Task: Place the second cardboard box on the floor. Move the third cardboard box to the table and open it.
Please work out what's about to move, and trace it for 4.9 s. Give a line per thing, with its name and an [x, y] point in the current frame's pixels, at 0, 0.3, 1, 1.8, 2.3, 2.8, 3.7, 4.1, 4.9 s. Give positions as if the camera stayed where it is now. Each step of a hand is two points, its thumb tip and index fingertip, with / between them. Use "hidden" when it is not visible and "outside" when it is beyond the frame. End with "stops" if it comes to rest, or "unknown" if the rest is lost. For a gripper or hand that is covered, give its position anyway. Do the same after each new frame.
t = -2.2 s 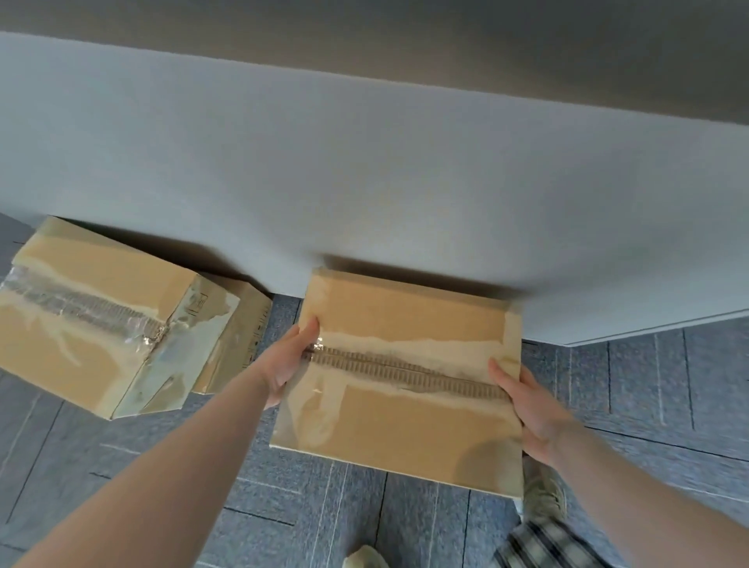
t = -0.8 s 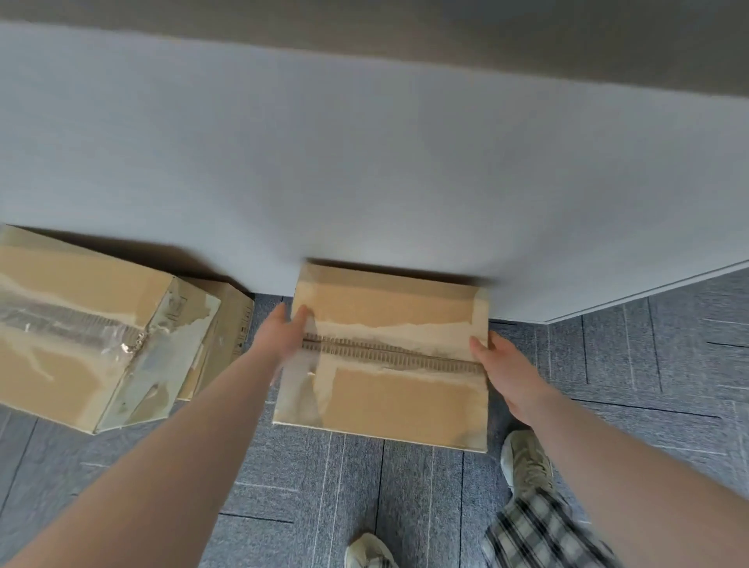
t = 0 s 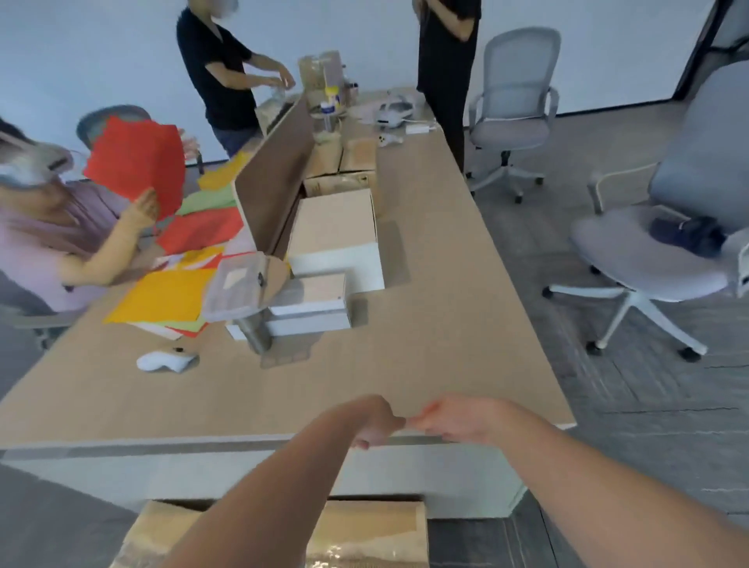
brown Pico cardboard box: [342, 167] [342, 167] [342, 167] [342, 167] [354, 173] [392, 169] [412, 168] [400, 179] [401, 177]
left hand: [401, 422]/[385, 436] [454, 298]/[435, 314] [435, 206]/[428, 219] [374, 152]/[360, 170] [365, 160]/[354, 173] [409, 159]/[401, 169] [399, 151]/[396, 146] [367, 149]/[362, 166] [390, 165]/[371, 168]
right hand: [403, 424]/[414, 431] [479, 316]/[479, 324] [477, 193]/[473, 200] [396, 141]/[396, 146] [365, 140]/[363, 144] [407, 139]/[386, 137] [396, 129]/[389, 129] [372, 128]/[363, 130] [401, 140]/[405, 147]

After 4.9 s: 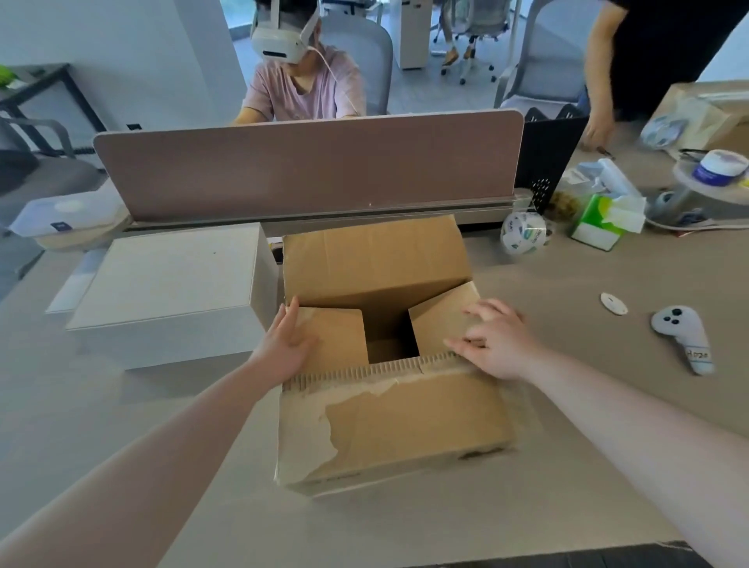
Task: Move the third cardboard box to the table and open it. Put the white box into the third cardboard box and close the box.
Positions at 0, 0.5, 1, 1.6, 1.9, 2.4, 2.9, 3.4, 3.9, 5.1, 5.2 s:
brown Pico cardboard box: [392, 369] [411, 390] [409, 416] [399, 412] [395, 385] [401, 373] [410, 384] [411, 383] [434, 368] [415, 365] [415, 365]
left hand: [316, 328]/[295, 293] [334, 380]/[322, 351] [328, 476]/[290, 390] [384, 465]/[377, 448] [282, 368]/[303, 369] [295, 386]/[259, 372] [315, 381]/[316, 359] [317, 376]/[320, 366] [247, 301]/[231, 309] [100, 275]/[106, 289] [90, 271]/[99, 288]
right hand: [443, 342]/[460, 360] [466, 411]/[521, 434] [481, 468]/[539, 412] [429, 468]/[424, 445] [436, 385]/[421, 370] [568, 334]/[580, 297] [491, 357]/[515, 327] [518, 353]/[518, 320] [464, 291]/[485, 270] [214, 268]/[246, 272] [206, 269]/[234, 274]

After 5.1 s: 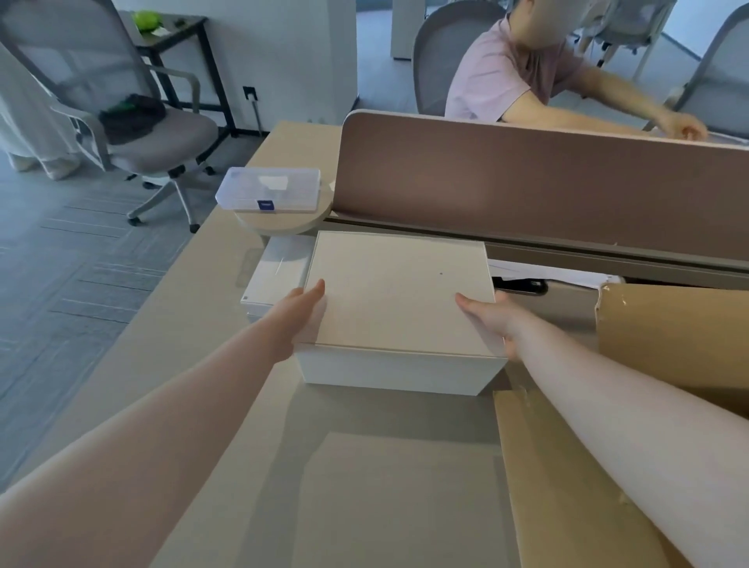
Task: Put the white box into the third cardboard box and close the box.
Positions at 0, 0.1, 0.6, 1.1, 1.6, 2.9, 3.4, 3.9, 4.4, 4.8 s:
brown Pico cardboard box: [650, 451] [650, 451] [650, 451] [650, 451] [650, 451] [650, 451] [650, 451] [654, 493] [672, 499] [727, 521]
large white box: [398, 310] [395, 312] [399, 291] outside outside outside outside stops
left hand: [323, 277]/[306, 287] [321, 272]/[302, 285] [290, 254]/[291, 259] [603, 227]/[571, 257] outside outside [701, 526]/[669, 502] [631, 471]/[570, 415] [595, 473]/[505, 462] [717, 442]/[696, 470]
right hand: [450, 295]/[466, 301] [446, 296]/[458, 302] [473, 263]/[474, 280] outside outside outside outside outside outside outside

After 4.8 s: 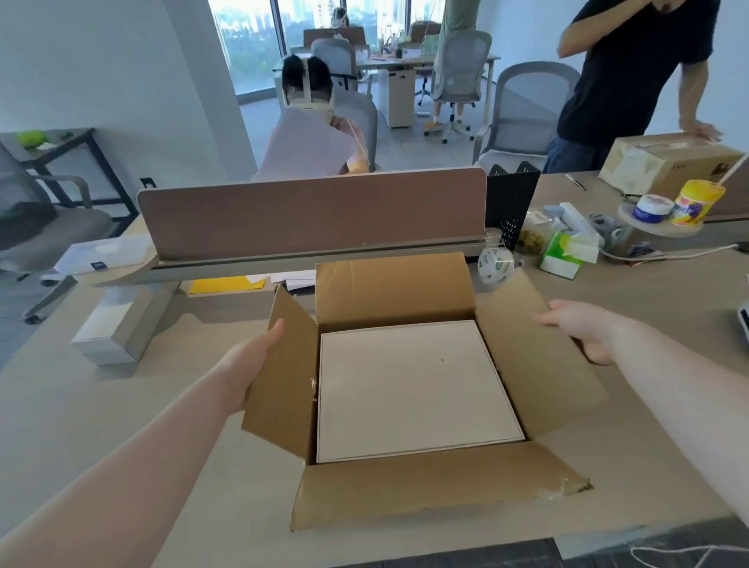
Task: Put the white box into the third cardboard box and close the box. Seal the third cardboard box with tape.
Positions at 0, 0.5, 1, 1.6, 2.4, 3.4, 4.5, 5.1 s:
roll of clear packing tape: [496, 265] [496, 265] [496, 265] [496, 265] [496, 265] [501, 263] [490, 263] [416, 294]
left hand: [287, 323]/[300, 346] [348, 387]/[324, 343] [327, 398]/[323, 363] [318, 465]/[334, 427] [344, 383]/[337, 348] [445, 309]/[415, 327] [441, 305]/[422, 326] [372, 255]/[382, 289]
right hand: [525, 319]/[530, 324] [455, 376]/[470, 324] [444, 262]/[469, 262] [448, 337]/[459, 339] [429, 385]/[425, 343] [504, 255]/[518, 265] [480, 242]/[502, 246] [394, 275]/[428, 281]

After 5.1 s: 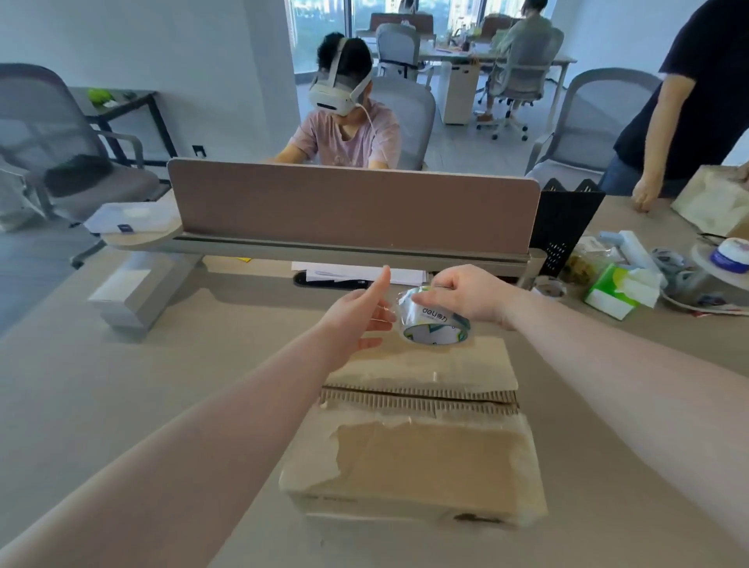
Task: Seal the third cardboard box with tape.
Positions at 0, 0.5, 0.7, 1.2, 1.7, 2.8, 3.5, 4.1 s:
roll of clear packing tape: [433, 319] [330, 394] [319, 393] [326, 384] [380, 401] [371, 396] [378, 396] [399, 398]
left hand: [390, 267]/[395, 306] [309, 342]/[293, 354] [280, 342]/[265, 353] [237, 334]/[225, 347] [257, 354]/[248, 370] [298, 388]/[291, 401] [323, 391]/[316, 411] [351, 373]/[353, 337]
right hand: [411, 293]/[449, 307] [324, 399]/[344, 387] [305, 395]/[337, 385] [321, 362]/[364, 358] [338, 358]/[387, 364] [351, 377]/[383, 377] [358, 385]/[382, 380] [358, 376]/[390, 381]

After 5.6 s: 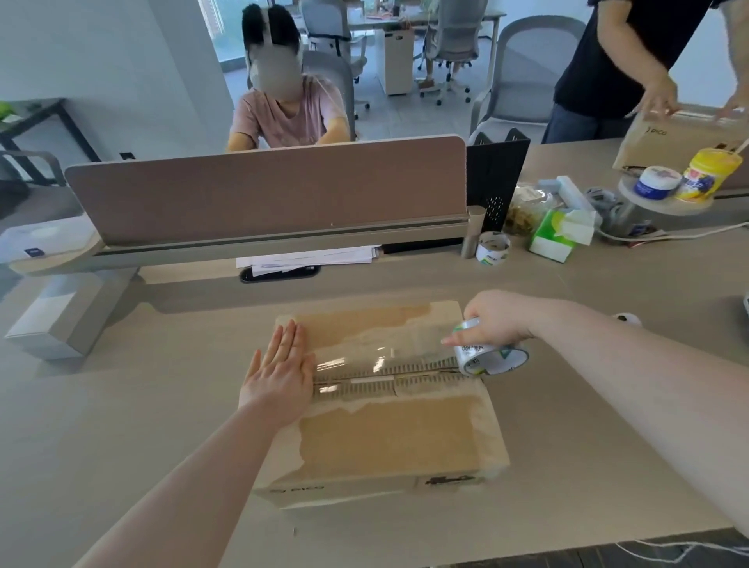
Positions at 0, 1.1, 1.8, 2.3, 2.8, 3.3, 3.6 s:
roll of clear packing tape: [491, 353] [522, 368] [507, 373] [513, 378] [514, 390] [520, 394] [523, 384]
left hand: [307, 351]/[298, 321] [307, 350]/[297, 319] [463, 335]/[457, 298] [470, 339]/[465, 302] [478, 341]/[470, 305] [535, 365]/[517, 364] [541, 376]/[520, 375]
right hand: [437, 338]/[486, 332] [478, 350]/[518, 356] [480, 357]/[512, 367] [492, 361]/[521, 371] [495, 381]/[512, 388] [509, 389]/[515, 392] [520, 387]/[525, 379]

